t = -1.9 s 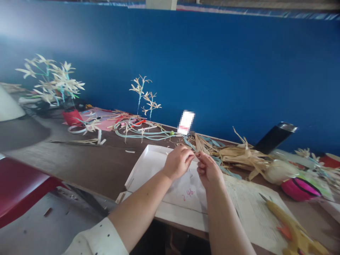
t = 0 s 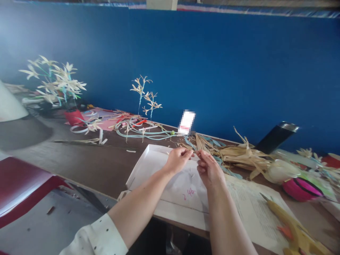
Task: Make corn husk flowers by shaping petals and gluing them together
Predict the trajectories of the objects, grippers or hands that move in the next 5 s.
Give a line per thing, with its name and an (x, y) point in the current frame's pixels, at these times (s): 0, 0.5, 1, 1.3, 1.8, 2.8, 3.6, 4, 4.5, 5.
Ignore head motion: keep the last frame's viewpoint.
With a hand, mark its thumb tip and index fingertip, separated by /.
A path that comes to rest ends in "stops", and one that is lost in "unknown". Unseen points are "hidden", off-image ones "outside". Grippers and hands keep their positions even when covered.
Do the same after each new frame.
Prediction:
small corn husk petal piece: (195, 152) (196, 154) (203, 154) (198, 154) (197, 154) (198, 156) (199, 154) (197, 154) stops
left hand: (192, 151)/(193, 156) (193, 151)/(194, 157) (189, 148)/(190, 153) (196, 153)/(195, 153) (194, 156)/(194, 156) (197, 157)/(195, 160) (180, 126)/(181, 127) (155, 139)/(157, 140) stops
right hand: (202, 152)/(202, 151) (201, 152)/(201, 152) (210, 152)/(210, 153) (203, 151)/(202, 153) (200, 151)/(199, 153) (200, 154)/(201, 155) (202, 153)/(202, 152) (199, 154)/(199, 153) stops

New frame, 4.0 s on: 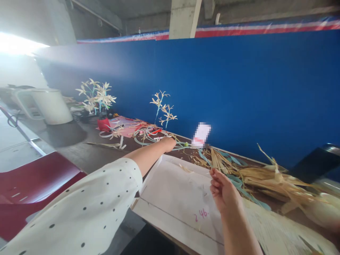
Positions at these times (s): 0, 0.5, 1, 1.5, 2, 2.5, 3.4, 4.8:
left hand: (169, 150)/(171, 151) (171, 151)/(172, 151) (169, 152)/(171, 152) (176, 144)/(177, 145) (170, 150)/(171, 151) (168, 152)/(170, 150) (197, 157)/(195, 155) (208, 174)/(207, 173)

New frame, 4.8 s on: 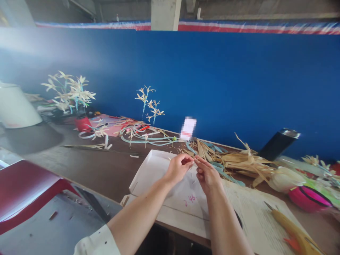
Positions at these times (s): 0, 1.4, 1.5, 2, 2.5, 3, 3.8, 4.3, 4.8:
left hand: (195, 162)/(193, 162) (192, 161)/(190, 162) (192, 162)/(190, 162) (192, 162)/(190, 162) (189, 158)/(192, 158) (187, 163)/(193, 160) (191, 163)/(191, 167) stops

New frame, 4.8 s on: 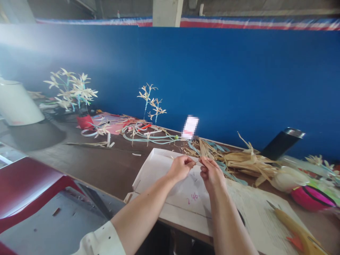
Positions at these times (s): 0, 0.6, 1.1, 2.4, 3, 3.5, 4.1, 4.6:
left hand: (195, 163)/(194, 166) (196, 163)/(195, 165) (192, 158)/(192, 144) (195, 161)/(194, 163) stops

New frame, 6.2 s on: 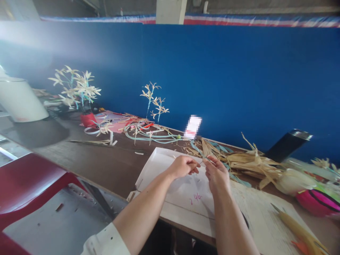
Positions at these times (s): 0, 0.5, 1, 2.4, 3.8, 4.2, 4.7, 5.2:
right hand: (204, 158)/(209, 157) (202, 158)/(206, 157) (200, 159)/(205, 157) (199, 159)/(204, 157) (199, 160)/(202, 158) stops

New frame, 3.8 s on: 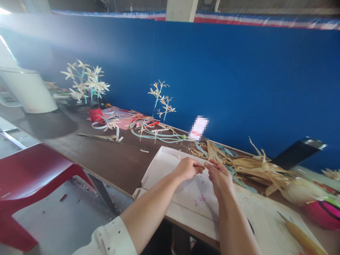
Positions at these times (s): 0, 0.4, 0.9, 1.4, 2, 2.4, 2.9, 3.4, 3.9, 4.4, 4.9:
small corn husk petal piece: (205, 164) (205, 164) (204, 163) (204, 164) (203, 164) (205, 165) (203, 168) (204, 169) (205, 171) (207, 174) (208, 175)
left hand: (204, 170)/(204, 170) (202, 170)/(204, 168) (201, 170)/(203, 169) (203, 168)/(202, 169) (203, 167)/(202, 168) (203, 169)/(203, 168) (201, 169)/(201, 170) (199, 170)/(201, 172) (197, 171)/(202, 174) (201, 177)/(203, 180) (204, 178)/(202, 181)
right hand: (206, 161)/(209, 160) (205, 161)/(209, 160) (207, 161)/(208, 160) (206, 163)/(207, 161) (205, 164)/(205, 161) (206, 161)/(206, 164) (207, 164)/(206, 168) (209, 168)/(208, 172) (210, 170)/(211, 174) (213, 175)/(213, 179) (215, 179)/(215, 183)

